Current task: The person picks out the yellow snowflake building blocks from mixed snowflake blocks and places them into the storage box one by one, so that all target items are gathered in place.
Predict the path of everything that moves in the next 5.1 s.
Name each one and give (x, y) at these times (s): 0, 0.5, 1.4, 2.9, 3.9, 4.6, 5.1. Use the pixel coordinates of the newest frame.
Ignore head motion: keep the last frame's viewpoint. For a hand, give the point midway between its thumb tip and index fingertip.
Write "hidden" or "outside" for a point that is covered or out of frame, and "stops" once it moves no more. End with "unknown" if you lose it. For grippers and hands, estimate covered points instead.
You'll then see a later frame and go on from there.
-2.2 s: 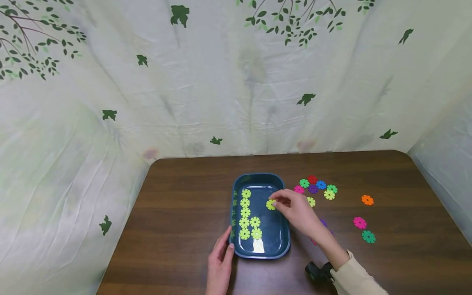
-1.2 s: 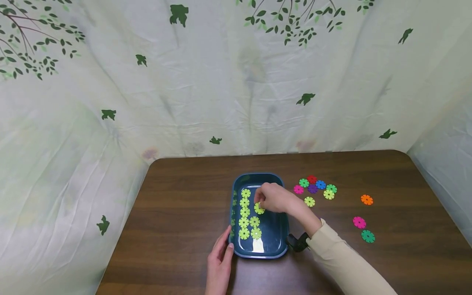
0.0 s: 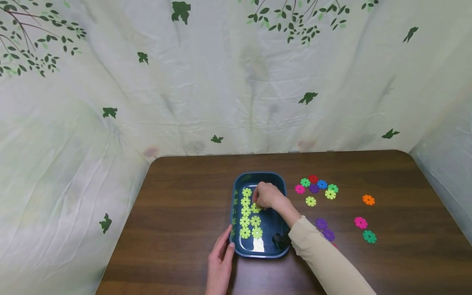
right hand: (249, 204) (247, 206) (247, 203) (244, 200) (271, 196) (294, 200) (303, 201)

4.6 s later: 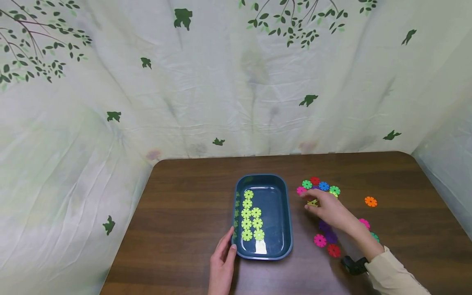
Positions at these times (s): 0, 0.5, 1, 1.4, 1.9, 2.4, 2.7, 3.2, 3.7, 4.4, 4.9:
yellow snowflake block: (313, 202) (313, 202) (313, 202) (312, 203) (314, 202) (315, 206) (310, 205) (303, 199) (291, 193) (276, 195) (271, 200)
right hand: (296, 202) (304, 202) (303, 203) (303, 204) (305, 204) (307, 204) (303, 204) (295, 197) (282, 191) (266, 193) (259, 197)

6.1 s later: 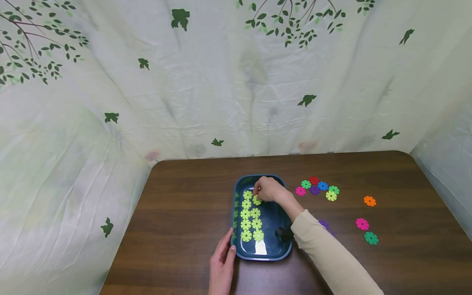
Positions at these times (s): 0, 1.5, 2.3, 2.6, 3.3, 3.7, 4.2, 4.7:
right hand: (249, 196) (248, 196) (246, 199) (250, 200) (268, 200) (280, 202) (295, 203) (309, 201)

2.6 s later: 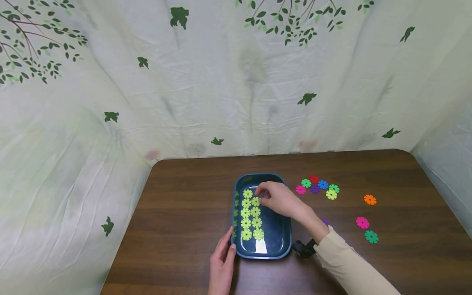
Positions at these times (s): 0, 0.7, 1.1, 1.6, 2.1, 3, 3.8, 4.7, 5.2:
yellow snowflake block: (331, 194) (331, 194) (331, 194) (331, 194) (331, 194) (331, 194) (331, 195) (329, 202) (322, 207)
right hand: (250, 199) (268, 199) (280, 201) (295, 202) (309, 199) (323, 194) (323, 196) (322, 202) (315, 205)

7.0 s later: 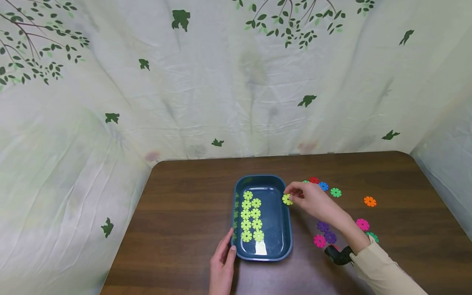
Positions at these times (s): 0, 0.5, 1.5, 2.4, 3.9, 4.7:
yellow snowflake block: (288, 199) (279, 200) (261, 199) (257, 193) stops
right hand: (281, 197) (271, 199) (254, 195) (252, 189) (253, 189) (249, 186)

